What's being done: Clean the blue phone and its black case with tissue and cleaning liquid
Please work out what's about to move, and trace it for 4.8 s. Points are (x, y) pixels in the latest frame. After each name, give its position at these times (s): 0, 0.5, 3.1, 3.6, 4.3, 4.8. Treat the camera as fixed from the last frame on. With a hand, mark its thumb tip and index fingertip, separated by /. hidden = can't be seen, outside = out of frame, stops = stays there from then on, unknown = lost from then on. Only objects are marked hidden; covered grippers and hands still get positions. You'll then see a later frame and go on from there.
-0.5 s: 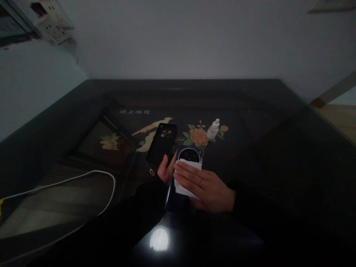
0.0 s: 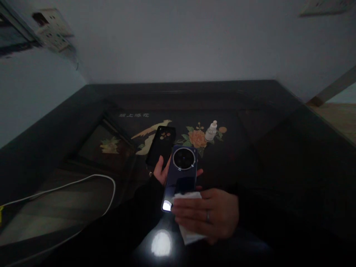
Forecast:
blue smartphone: (181, 178) hidden hidden (188, 192) (186, 192) (184, 187)
folded white tissue: (190, 217) (208, 157) (191, 169) (200, 156) (200, 157) (202, 152)
right hand: (201, 227)/(180, 207) (210, 175)/(194, 162) (194, 179)/(181, 167) (196, 178)/(185, 163) (207, 170)/(191, 159) (208, 159)/(192, 152)

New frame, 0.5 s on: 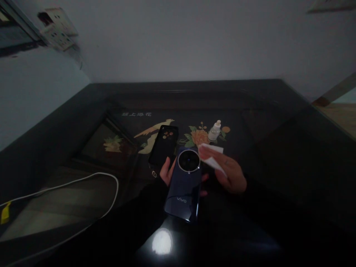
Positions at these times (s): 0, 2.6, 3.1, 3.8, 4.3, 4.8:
blue smartphone: hidden hidden (191, 192) (189, 192) (188, 187) (184, 183)
folded white tissue: (212, 157) (195, 169) (204, 157) (204, 157) (206, 152) (194, 184)
right hand: (215, 176)/(198, 163) (197, 179)/(185, 167) (200, 178)/(189, 163) (211, 170)/(195, 159) (212, 159)/(196, 152) (196, 197)/(186, 177)

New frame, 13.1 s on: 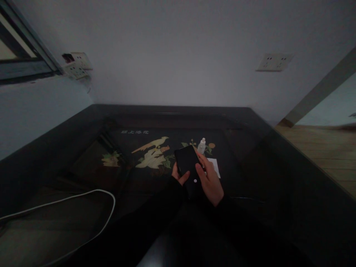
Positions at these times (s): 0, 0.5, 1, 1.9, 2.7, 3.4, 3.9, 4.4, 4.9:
blue smartphone: (190, 172) (191, 174) (185, 161) (184, 160) (187, 183) (190, 186) (190, 186) (181, 174) (186, 159)
black phone case: (189, 172) (190, 175) (184, 161) (184, 160) (186, 184) (190, 187) (190, 187) (181, 175) (186, 160)
left hand: (191, 171)/(183, 160) (189, 170)/(189, 165) (180, 159)/(179, 153) (182, 159)/(181, 152) (184, 188)/(184, 176) (189, 192)/(190, 176) (189, 192)/(189, 177) (178, 172)/(170, 159) (184, 152)/(181, 146)
right hand: (197, 163)/(196, 151) (202, 161)/(200, 150) (188, 184)/(193, 152) (197, 168)/(194, 153) (202, 161)/(195, 157) (200, 161)/(194, 160) (200, 161)/(195, 158) (195, 174)/(192, 164) (194, 171)/(192, 159)

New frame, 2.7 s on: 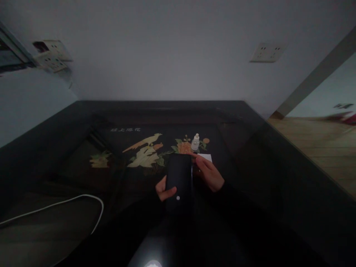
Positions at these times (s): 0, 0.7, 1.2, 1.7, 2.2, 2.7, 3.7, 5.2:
blue smartphone: (179, 182) (183, 186) (182, 186) (174, 173) (179, 157) stops
black phone case: (179, 183) (182, 186) (182, 186) (174, 173) (179, 157) stops
left hand: (176, 187)/(177, 174) (182, 192)/(183, 174) (181, 192)/(182, 176) (170, 171)/(162, 157) (177, 150)/(174, 143) (177, 151)/(177, 143) unknown
right hand: (195, 158)/(188, 155) (192, 159)/(186, 158) (193, 158)/(187, 155) (187, 173)/(185, 161) (187, 169)/(185, 156) (185, 176)/(187, 154) (188, 173)/(190, 151) (212, 141)/(208, 140)

